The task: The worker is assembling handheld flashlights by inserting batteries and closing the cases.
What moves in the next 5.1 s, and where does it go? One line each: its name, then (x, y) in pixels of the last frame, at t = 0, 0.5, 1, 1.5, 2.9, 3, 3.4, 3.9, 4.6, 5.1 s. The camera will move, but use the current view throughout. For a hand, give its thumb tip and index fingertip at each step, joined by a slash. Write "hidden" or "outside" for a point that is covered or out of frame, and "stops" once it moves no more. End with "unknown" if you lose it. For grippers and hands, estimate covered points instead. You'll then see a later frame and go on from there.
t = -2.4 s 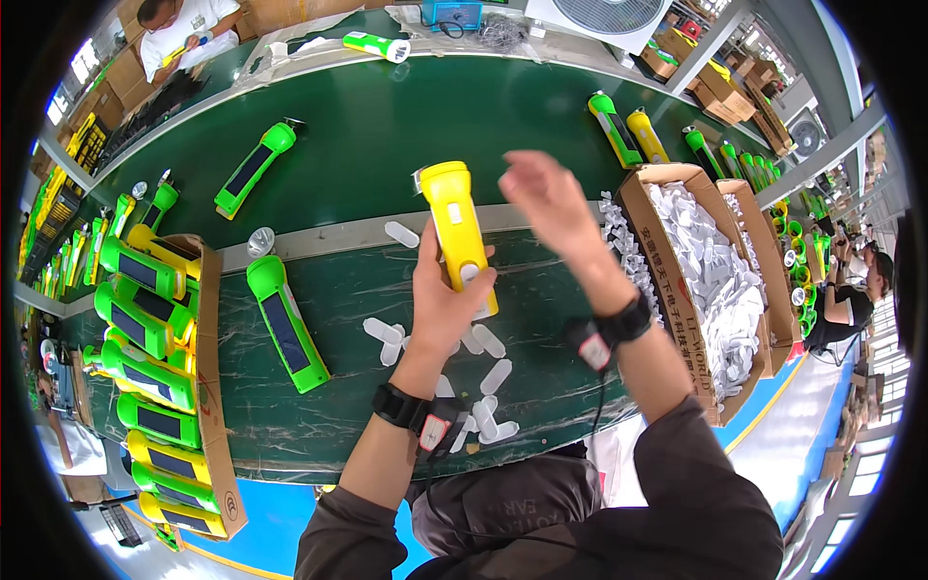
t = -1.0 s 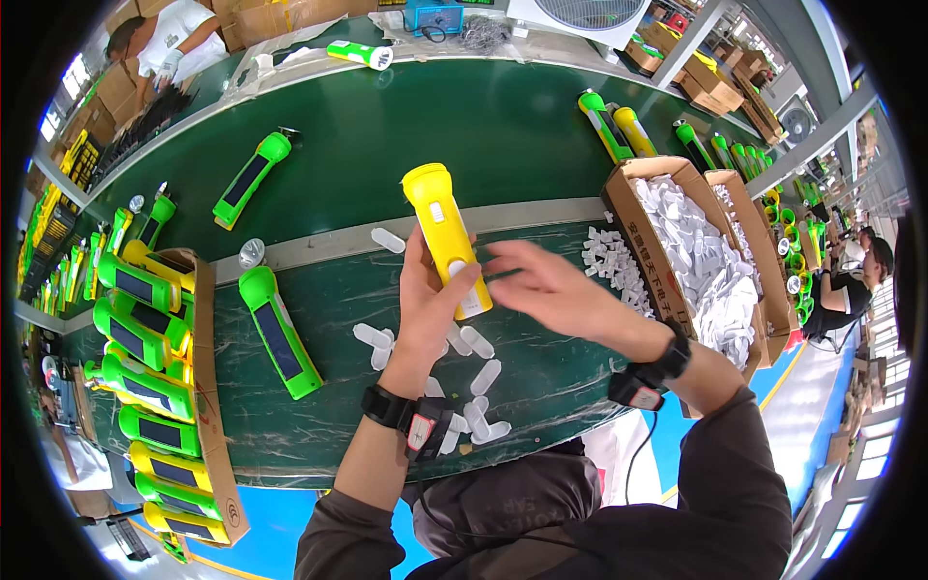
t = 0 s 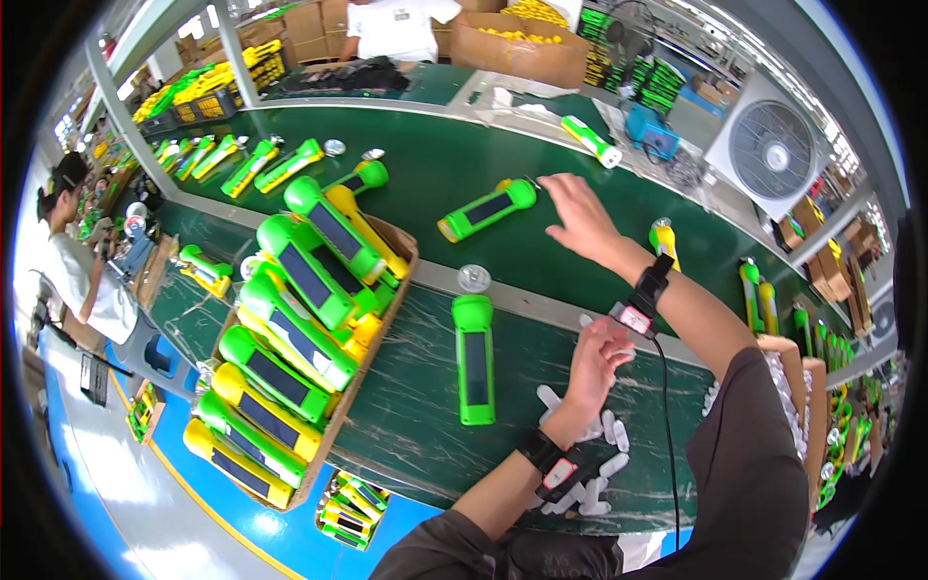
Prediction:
green and yellow flashlight: (489, 209) (530, 229) (658, 363) (644, 357) (643, 344) (645, 342) (640, 341) (638, 350) stops
left hand: (597, 328)/(610, 321) (556, 322)/(593, 323) (620, 344)/(643, 346) (633, 352)/(640, 338) (617, 332)/(639, 323) (615, 332)/(638, 321) (613, 332)/(632, 320) (627, 345)/(636, 336) (615, 337)/(632, 336) (619, 336)/(634, 337)
right hand: (554, 225)/(544, 180) (528, 241)/(514, 228) (642, 391)/(636, 372) outside (638, 396)/(649, 358) (649, 388)/(657, 355) (647, 390)/(652, 356) (641, 400)/(647, 366) (633, 404)/(636, 374) (627, 409)/(636, 378)

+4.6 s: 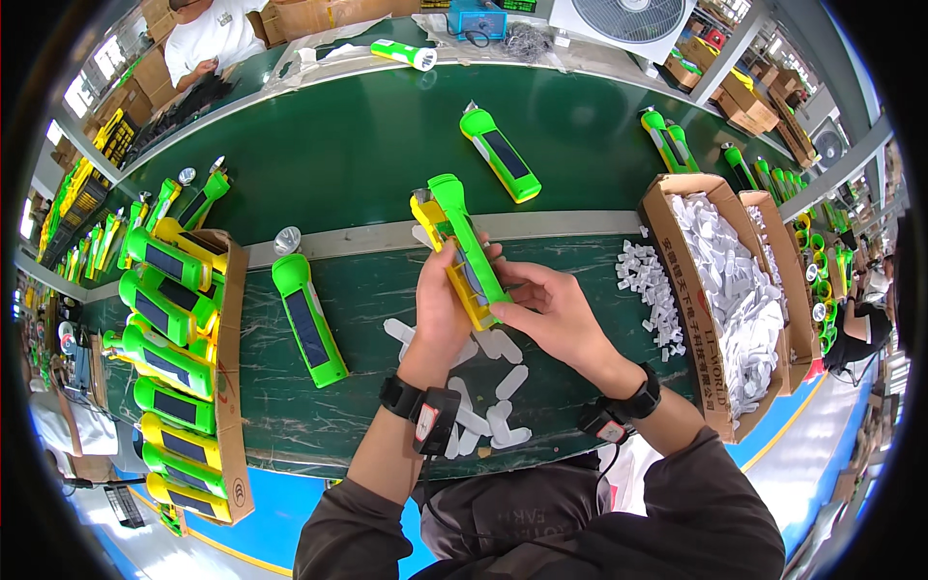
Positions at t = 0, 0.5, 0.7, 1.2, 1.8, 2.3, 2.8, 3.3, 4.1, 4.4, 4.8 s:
white oval plastic cover: hidden hidden hidden (529, 316) (465, 242) (448, 246) (441, 255) (427, 255) (433, 242) (422, 244) (433, 245)
left hand: (447, 241)/(471, 231) (448, 237)/(477, 232) (473, 245)/(464, 231) (467, 241)/(456, 229) (488, 255)/(465, 234) (495, 256)/(456, 221) (496, 256)/(459, 223) (475, 249)/(461, 239) (464, 278)/(465, 218) (438, 250)/(459, 222) (420, 231)/(458, 221)
right hand: (496, 309)/(494, 272) (492, 316)/(495, 276) (512, 316)/(525, 276) (540, 324)/(534, 290) (480, 247)/(484, 239) (461, 256)/(469, 252) (459, 257)/(469, 256) (490, 276)/(494, 238) (487, 297)/(492, 261) (476, 308)/(490, 268) (479, 319)/(490, 270)

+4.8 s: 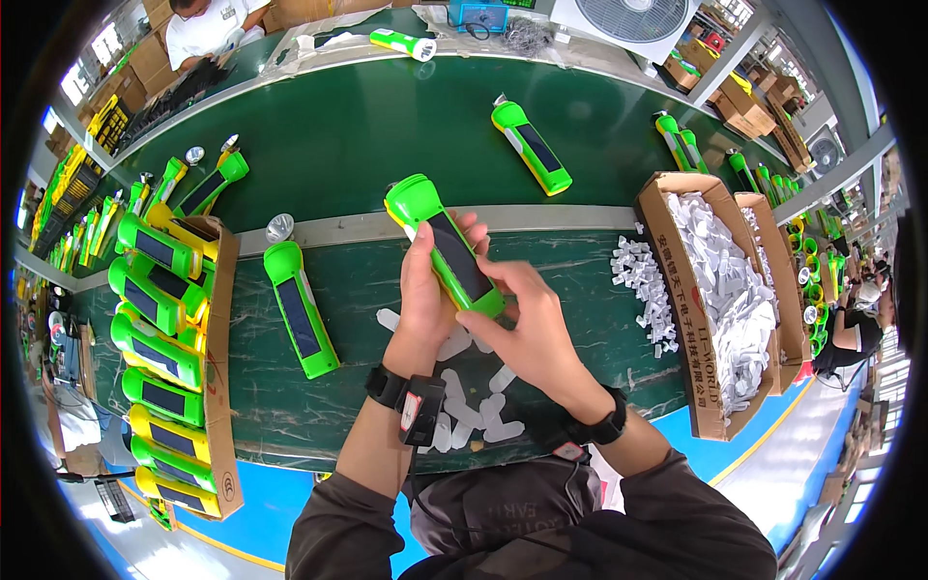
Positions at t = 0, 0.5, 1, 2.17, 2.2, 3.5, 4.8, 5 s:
green and yellow flashlight: (445, 246) (456, 278) (478, 265) (473, 271) (473, 271) (501, 280) (519, 124) (519, 124)
white oval plastic cover: (428, 235) (445, 237) (462, 240) hidden hidden (481, 265) hidden hidden
left hand: (415, 221)/(454, 212) (403, 223)/(460, 219) (465, 253)/(496, 207) (499, 263)/(487, 230) (499, 263)/(488, 231) (525, 283)/(510, 237) (475, 222)/(500, 216) (476, 221)/(503, 217)
right hand: (473, 311)/(486, 262) (480, 347)/(494, 306) (536, 291)/(494, 307) (615, 280)/(619, 271) (616, 280)/(618, 271) (505, 250)/(517, 212) (425, 123)/(414, 69) (287, 158)/(249, 123)

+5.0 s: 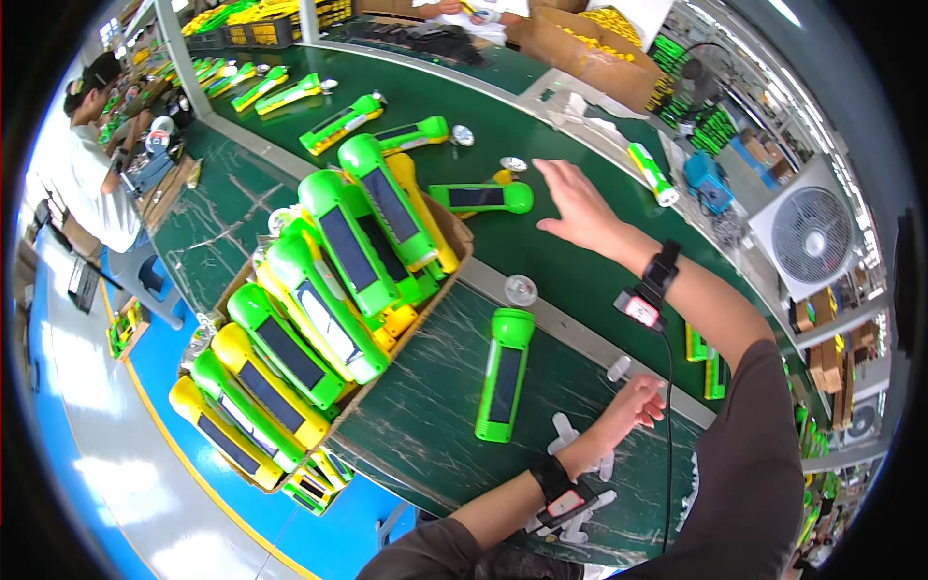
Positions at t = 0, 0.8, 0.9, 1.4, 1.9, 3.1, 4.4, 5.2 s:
green and yellow flashlight: (480, 197) (643, 294) (664, 351) (649, 397) (652, 389) stops
left hand: (648, 381)/(660, 386) (607, 345)/(640, 357) (599, 338)/(647, 355) (630, 367)/(649, 380) (616, 360)/(645, 365) (625, 366)/(644, 358) stops
right hand: (544, 220)/(538, 164) (655, 302)/(640, 272) (662, 361)/(654, 336) (659, 433)/(672, 398) (637, 427)/(662, 398) (667, 409)/(675, 386) (667, 410)/(674, 391) (660, 417)/(662, 402)

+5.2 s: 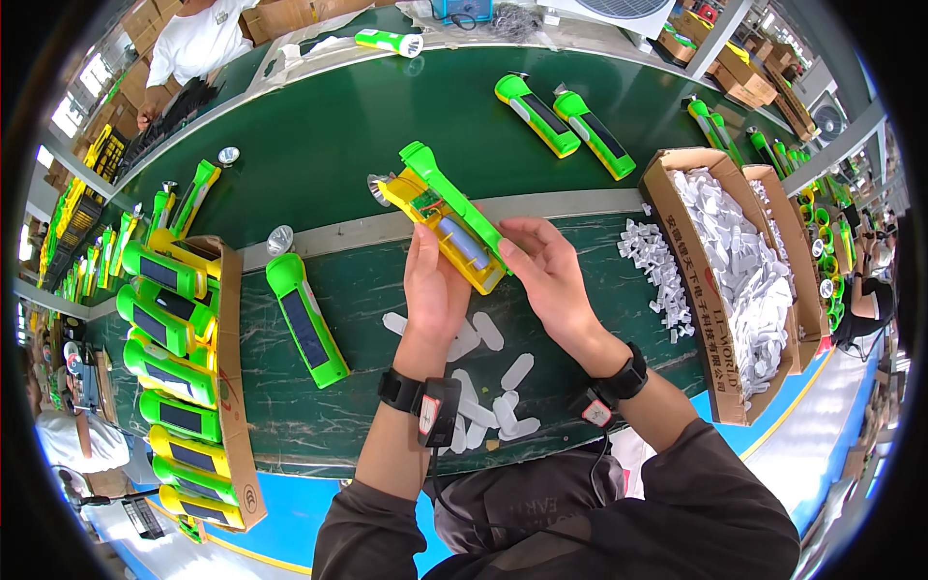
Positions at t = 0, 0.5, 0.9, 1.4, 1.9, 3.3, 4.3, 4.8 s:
green and yellow flashlight: (448, 219) (447, 221) (454, 223) (445, 226) (443, 234) (435, 234) (428, 225) (438, 232)
white oval plastic cover: hidden hidden hidden hidden hidden (536, 276) (418, 235) (416, 229)
left hand: (416, 223)/(444, 194) (410, 224)/(440, 195) (412, 224)/(449, 200) (404, 225)/(440, 199) (414, 222)/(451, 214) (459, 223)/(445, 217) (456, 229)/(437, 209) (438, 218)/(449, 210)
right hand: (502, 244)/(502, 225) (501, 244)/(496, 219) (511, 222)/(493, 213) (493, 256)/(485, 236) (482, 281)/(487, 258) (547, 274)/(554, 267) (429, 238)/(438, 234) (490, 272)/(485, 240)

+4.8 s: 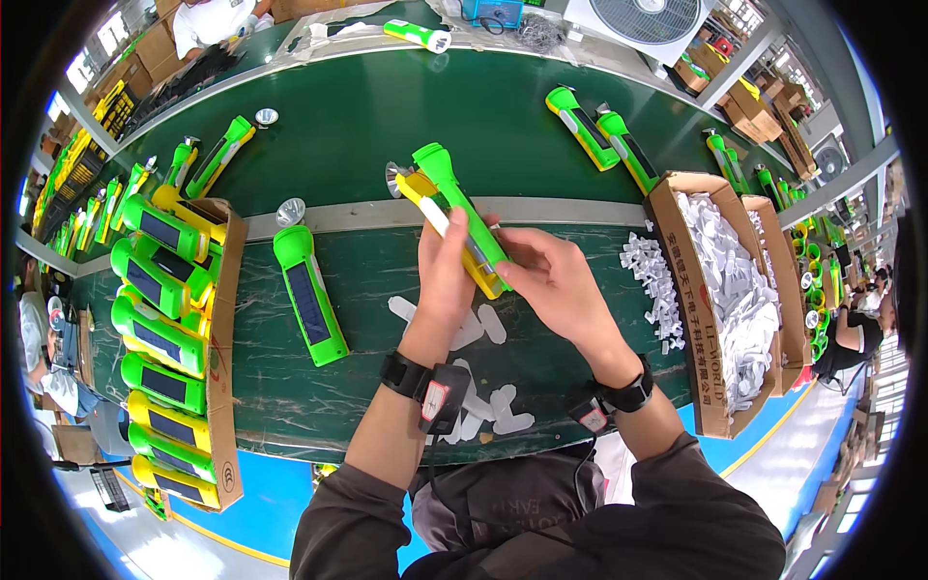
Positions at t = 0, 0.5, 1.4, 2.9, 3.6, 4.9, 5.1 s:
green and yellow flashlight: (455, 222) (452, 226) (469, 268) (487, 234) (498, 237) stops
white oval plastic cover: (434, 216) (418, 214) hidden hidden hidden (484, 224) (479, 224)
small white switch button: hidden hidden hidden hidden (534, 273) (509, 211) (498, 207)
left hand: (457, 208)/(466, 203) (420, 208)/(465, 208) (403, 204)/(463, 209) (514, 248)/(495, 206) (512, 235)/(500, 206) (524, 246)/(505, 203) (522, 247)/(503, 204)
right hand: (503, 266)/(500, 235) (480, 281)/(491, 242) (487, 341)/(504, 309) (583, 238)/(576, 232) (537, 275)/(539, 266) (509, 208)/(517, 186) (502, 207)/(512, 181)

